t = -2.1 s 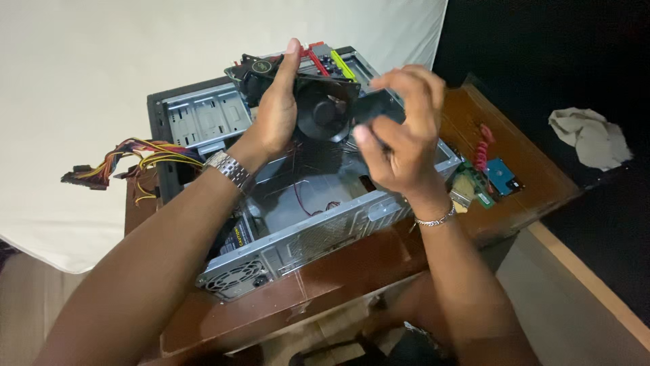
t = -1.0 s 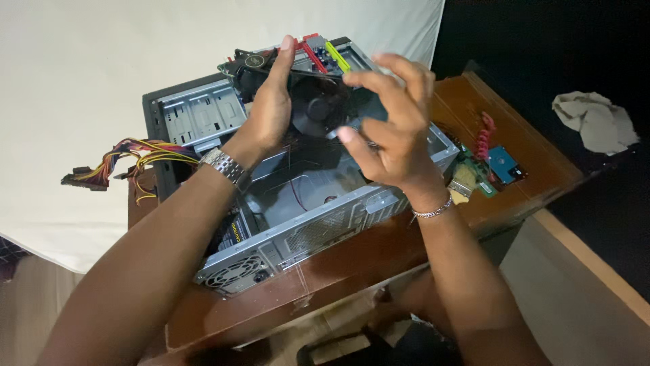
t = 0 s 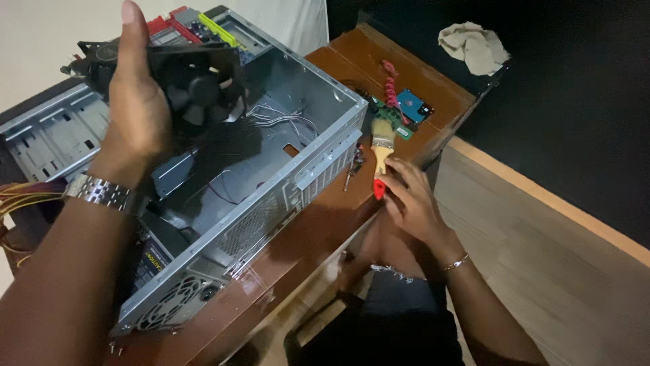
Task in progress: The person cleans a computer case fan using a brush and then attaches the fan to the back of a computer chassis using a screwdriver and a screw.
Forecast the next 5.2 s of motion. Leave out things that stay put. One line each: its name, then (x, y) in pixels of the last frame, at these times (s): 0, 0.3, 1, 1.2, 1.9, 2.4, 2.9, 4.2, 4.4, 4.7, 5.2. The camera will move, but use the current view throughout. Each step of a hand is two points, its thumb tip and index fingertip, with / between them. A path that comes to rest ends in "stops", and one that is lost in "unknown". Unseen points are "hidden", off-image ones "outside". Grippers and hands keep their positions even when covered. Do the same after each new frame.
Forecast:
black computer case fan: (200, 89) (197, 91) (179, 81) (184, 78) (189, 76) (201, 89) (204, 86) (201, 89) (223, 103) (186, 73) (172, 71)
wooden paintbrush with red tip: (381, 160) (395, 162) (279, 105) (272, 85) (265, 111) (255, 120) (275, 141) (255, 147) (301, 123) (297, 150) (281, 155)
left hand: (123, 25)/(201, 36) (144, 86)/(123, 5) (137, 11)/(181, 28) (97, 7)/(209, 30) (163, 37)/(192, 50) (140, 14)/(217, 67) (176, 42)/(206, 67) (172, 47)/(195, 72) (195, 47)/(230, 83) (83, 3)/(222, 7) (79, 2)/(179, 26)
right hand: (389, 195)/(378, 177) (401, 181)/(404, 171) (207, 105)/(208, 73) (206, 66)/(207, 37) (216, 82)/(207, 59) (221, 87)/(220, 78) (212, 127)/(205, 116) (214, 128)/(208, 121) (248, 77)/(258, 58) (272, 75)/(256, 61) (255, 117)/(249, 119)

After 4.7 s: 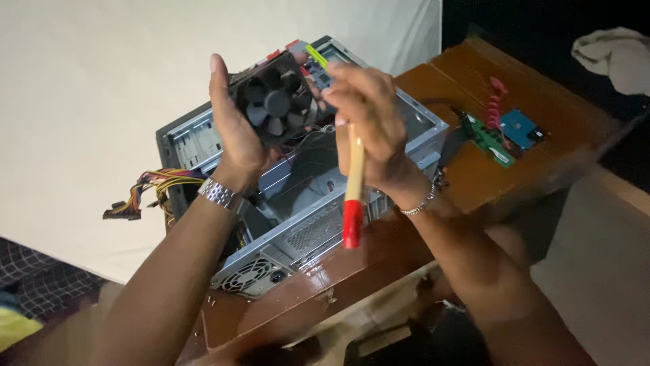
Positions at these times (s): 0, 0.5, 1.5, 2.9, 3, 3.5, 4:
wooden paintbrush with red tip: (355, 168) (340, 171) (337, 167) (330, 161) (328, 160) (336, 164) (336, 156)
left hand: (217, 60)/(309, 50) (217, 57)/(278, 66) (218, 59)/(295, 79) (225, 62)/(288, 88) (231, 61)/(292, 78) (220, 60)/(295, 83) (217, 61)/(288, 73)
right hand: (342, 102)/(327, 93) (319, 138)/(317, 139) (319, 131)/(316, 136) (310, 131)/(297, 117) (317, 147)/(311, 140) (316, 146)/(319, 139) (316, 139)/(321, 136)

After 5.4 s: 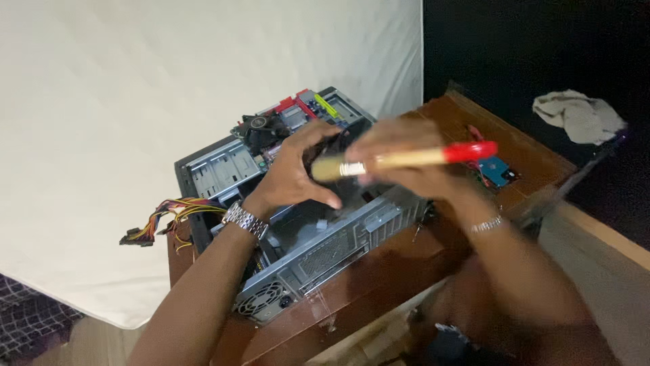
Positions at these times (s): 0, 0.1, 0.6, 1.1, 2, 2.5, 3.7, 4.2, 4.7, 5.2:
black computer case fan: (335, 148) (331, 155) (334, 163) (363, 188) (334, 230) (326, 234) (344, 212) (346, 215) (341, 219) (345, 221)
wooden paintbrush with red tip: (401, 161) (414, 121) (398, 169) (477, 185) (425, 246) (407, 210) (415, 244) (418, 272) (457, 227) (452, 241)
left hand: (339, 213)/(343, 129) (350, 201)/(343, 132) (357, 193)/(356, 136) (368, 212)/(383, 163) (342, 243)/(346, 207) (328, 249)/(335, 214) (336, 232)/(341, 213) (339, 238)/(337, 208) (327, 240)/(339, 213) (333, 248)/(341, 222)
right hand: (362, 171)/(352, 153) (383, 128)/(379, 120) (369, 173)/(358, 165) (428, 199)/(423, 182) (393, 253)/(377, 239) (373, 211)/(370, 195) (381, 240)/(379, 230) (369, 281)/(367, 255) (407, 238)/(404, 223) (415, 245)/(402, 221)

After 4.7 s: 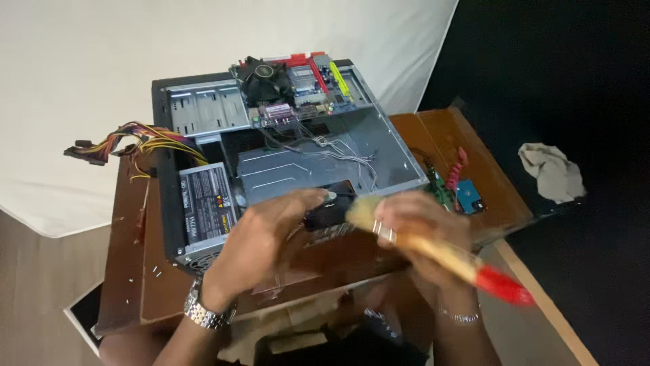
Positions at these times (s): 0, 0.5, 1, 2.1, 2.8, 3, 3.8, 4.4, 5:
wooden paintbrush with red tip: (435, 250) (432, 267) (435, 246) (425, 249) (433, 256) (420, 225) (369, 252) (387, 262) (385, 282)
left hand: (305, 224)/(327, 201) (310, 234)/(326, 211) (304, 226)/(323, 208) (331, 223)/(325, 202) (331, 237)/(330, 214) (338, 235)/(333, 221) (334, 230)/(339, 212) (376, 235)/(357, 239) (381, 260)/(367, 258)
right hand: (386, 246)/(385, 230) (396, 259)/(390, 232) (398, 237)/(392, 226) (385, 241)/(383, 227) (430, 265)/(393, 225) (388, 291)/(367, 262) (346, 245)/(349, 235) (351, 237)/(356, 223) (357, 216)/(364, 207)

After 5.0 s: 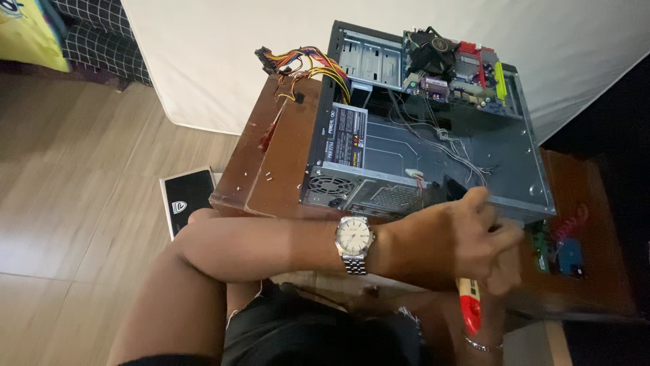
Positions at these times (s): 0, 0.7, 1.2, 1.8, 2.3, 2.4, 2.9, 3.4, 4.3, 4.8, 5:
black computer case fan: (462, 195) (499, 203) (497, 212) (506, 208) (513, 209) (511, 210) (513, 209) (541, 216) (568, 237) (558, 233) (558, 232)
wooden paintbrush with red tip: (466, 287) (487, 291) (496, 283) (495, 284) (499, 271) (498, 269) (497, 265) (520, 268) (543, 291) (535, 286) (536, 286)
left hand: (494, 260)/(477, 252) (492, 251)/(496, 255) (489, 252)/(461, 266) (497, 248)/(479, 248) (489, 247)/(481, 245) (486, 241)/(478, 243) (477, 232)/(462, 237) (473, 238)/(464, 238) (482, 249)/(487, 242) (483, 256)/(473, 245) (484, 265)/(480, 245)
right hand: (466, 215)/(479, 211) (496, 221)/(514, 223) (504, 236)/(510, 244) (501, 225)/(511, 231) (508, 226)/(517, 244) (501, 229)/(515, 243) (511, 226)/(516, 240) (529, 235)/(542, 246) (556, 248)/(576, 260) (553, 249)/(557, 257) (544, 244)/(554, 265)

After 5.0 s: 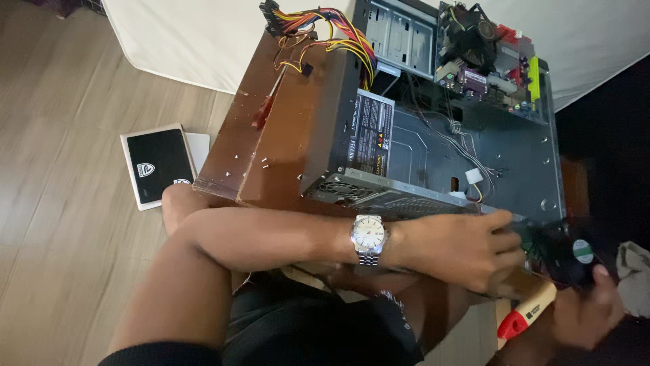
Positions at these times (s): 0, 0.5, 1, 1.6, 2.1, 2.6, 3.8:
black computer case fan: (571, 252) (546, 237) (552, 213) (483, 229) (489, 215) (468, 214) (455, 225)
wooden paintbrush with red tip: (539, 302) (517, 291) (522, 270) (540, 310) (556, 318) (522, 322) (565, 322)
left hand: (509, 293)/(504, 268) (492, 248)/(496, 244) (505, 167)/(511, 181) (535, 186)/(571, 155) (502, 223)/(492, 213) (483, 232)/(484, 215) (462, 230)/(449, 225)
right hand: (556, 262)/(559, 283) (525, 247)/(539, 256) (541, 228)/(544, 230) (491, 288)/(510, 275) (506, 290)/(531, 277) (490, 304)/(503, 275) (514, 286)/(534, 276)

